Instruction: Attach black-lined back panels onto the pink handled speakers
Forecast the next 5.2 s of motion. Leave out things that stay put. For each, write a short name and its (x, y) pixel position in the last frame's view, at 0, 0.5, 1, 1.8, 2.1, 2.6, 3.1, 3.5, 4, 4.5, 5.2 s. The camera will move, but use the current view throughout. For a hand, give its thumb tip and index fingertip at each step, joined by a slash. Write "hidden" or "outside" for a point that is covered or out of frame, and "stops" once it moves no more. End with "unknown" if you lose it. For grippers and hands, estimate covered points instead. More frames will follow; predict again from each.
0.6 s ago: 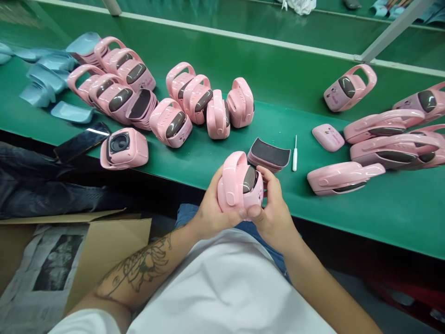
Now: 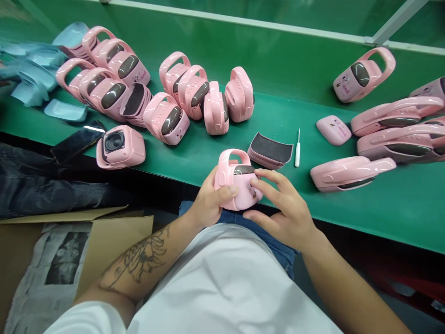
pink handled speaker: (235, 181) (239, 186) (237, 192) (242, 189) (242, 194) (243, 188) (236, 191) (232, 195) (233, 199) (234, 195) (237, 195)
black-lined pink panel: (246, 191) (252, 196) (251, 202) (254, 203) (254, 212) (255, 199) (247, 203) (246, 212) (245, 217) (247, 211) (251, 211)
left hand: (240, 189)/(238, 164) (246, 196)/(247, 167) (242, 204)/(238, 174) (253, 206)/(246, 172) (258, 216)/(250, 177) (252, 193)/(246, 172) (251, 199)/(242, 171) (253, 217)/(239, 176) (252, 223)/(241, 179) (252, 216)/(242, 177) (254, 217)/(245, 179)
right hand: (246, 214)/(253, 177) (247, 217)/(246, 187) (249, 223)/(246, 198) (247, 223)/(252, 188) (251, 222)/(254, 199) (248, 220)/(250, 181) (243, 225)/(247, 184) (240, 224)/(248, 196) (243, 229)/(247, 203) (244, 226)/(249, 197) (247, 229)/(251, 197)

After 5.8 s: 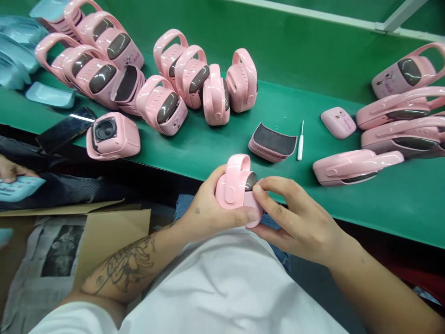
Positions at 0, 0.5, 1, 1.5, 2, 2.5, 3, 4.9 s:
pink handled speaker: (238, 190) (241, 191) (243, 186) (237, 172) (235, 168) (230, 162) (229, 167) (338, 41)
black-lined pink panel: (253, 207) (255, 208) (255, 200) (248, 179) (241, 170) (234, 163) (225, 183) (325, 57)
left hand: (260, 217)/(245, 170) (263, 210)/(249, 173) (258, 198)/(247, 171) (237, 165)/(247, 159) (232, 154)/(244, 153) (219, 147)/(237, 146) (196, 136)/(219, 149) (270, 153)/(266, 156)
right hand: (253, 219)/(251, 190) (253, 224)/(250, 190) (252, 212)/(251, 188) (249, 207)/(251, 161) (245, 189)/(252, 162) (253, 159)/(231, 169) (226, 196)/(242, 159) (330, 45)/(343, 45)

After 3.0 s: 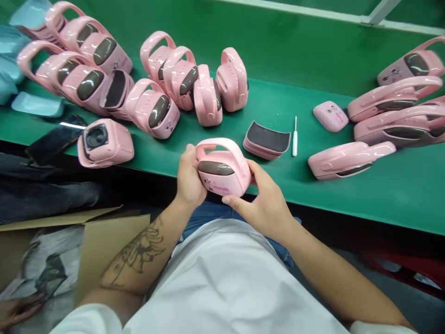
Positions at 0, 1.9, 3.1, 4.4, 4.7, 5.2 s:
pink handled speaker: (222, 169) (320, 45) (341, 61) stops
pink handled speaker: (232, 81) (232, 81) (230, 80) (215, 199) (215, 201) (223, 199)
black-lined pink panel: (220, 185) (309, 59) (327, 71) stops
black-lined pink panel: (268, 139) (273, 135) (328, 148) (227, 211) (226, 213) (231, 214)
left hand: (186, 139)/(212, 151) (263, 152)/(260, 155) (243, 91)/(237, 47) (223, 231)/(205, 166) (226, 231)/(210, 170) (237, 234)/(224, 174)
right hand: (221, 198)/(235, 159) (315, 41)/(328, 41) (363, 141)/(308, 132) (220, 231)/(234, 173) (230, 232)/(236, 175) (227, 228)/(239, 181)

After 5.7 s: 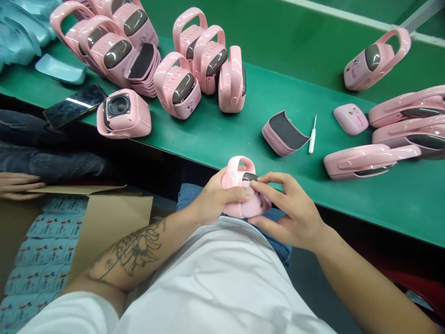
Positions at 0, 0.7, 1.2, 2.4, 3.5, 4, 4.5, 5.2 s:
pink handled speaker: (243, 188) (246, 191) (255, 179) (241, 165) (230, 178) (285, 144) (345, 26) (357, 40)
pink handled speaker: (232, 81) (232, 81) (232, 81) (232, 81) (232, 81) (232, 81) (228, 71) (229, 66)
black-lined pink panel: (255, 199) (258, 205) (266, 190) (243, 163) (223, 198) (270, 167) (327, 42) (340, 53)
black-lined pink panel: (286, 131) (286, 131) (286, 131) (286, 131) (286, 131) (286, 131) (286, 131) (294, 120)
left hand: (255, 193)/(252, 167) (263, 199)/(256, 169) (269, 175)/(267, 163) (234, 146)/(256, 146) unknown
right hand: (250, 216)/(250, 181) (251, 224)/(255, 193) (258, 212)/(263, 166) (275, 163)/(241, 181) (232, 210)/(247, 166) (277, 163)/(294, 129) (336, 23)/(346, 24) (400, 92)/(393, 88)

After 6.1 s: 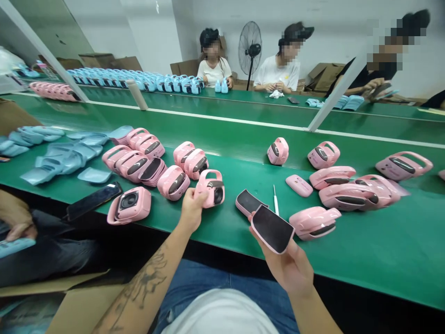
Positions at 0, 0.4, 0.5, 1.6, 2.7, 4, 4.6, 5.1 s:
pink handled speaker: (210, 190) (213, 219) (212, 224) (212, 228) (220, 230) (219, 224) (219, 233) (210, 242)
black-lined pink panel: (272, 228) (259, 225) (258, 226) (231, 237) (234, 238) (225, 221) (223, 243) (212, 258)
left hand: (210, 188)/(204, 193) (199, 212)/(214, 210) (198, 217)/(215, 213) (222, 242)/(214, 215) (226, 224)/(228, 221) (211, 210)/(223, 209) (203, 228)/(218, 219) unknown
right hand: (291, 236)/(267, 217) (272, 229)/(252, 212) (267, 233)/(250, 211) (213, 257)/(233, 214) (229, 256)/(225, 234) (237, 225)/(223, 231) (227, 256)/(229, 229) (215, 269)/(223, 230)

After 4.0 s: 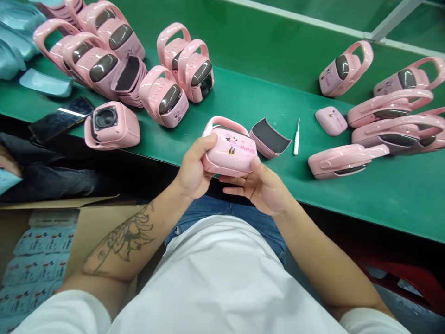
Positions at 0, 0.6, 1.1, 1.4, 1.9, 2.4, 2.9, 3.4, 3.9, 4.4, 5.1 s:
pink handled speaker: (229, 148) (232, 158) (219, 169) (215, 174) (248, 166) (243, 169) (243, 169) (247, 167) (252, 167) (246, 167) (264, 173)
black-lined pink panel: (232, 151) (230, 173) (215, 188) (212, 195) (257, 181) (255, 182) (254, 181) (259, 180) (263, 179) (260, 179) hidden
left hand: (217, 130)/(233, 134) (206, 151)/(224, 146) unknown
right hand: (252, 154)/(229, 163) (239, 186)/(238, 159) (223, 198)/(231, 160) (223, 210)/(235, 163) (245, 183)/(261, 149) (247, 182)/(260, 149) (247, 181)/(258, 150) (252, 179)/(259, 150) (256, 181)/(265, 150) (249, 178)/(260, 151) (264, 194)/(257, 155)

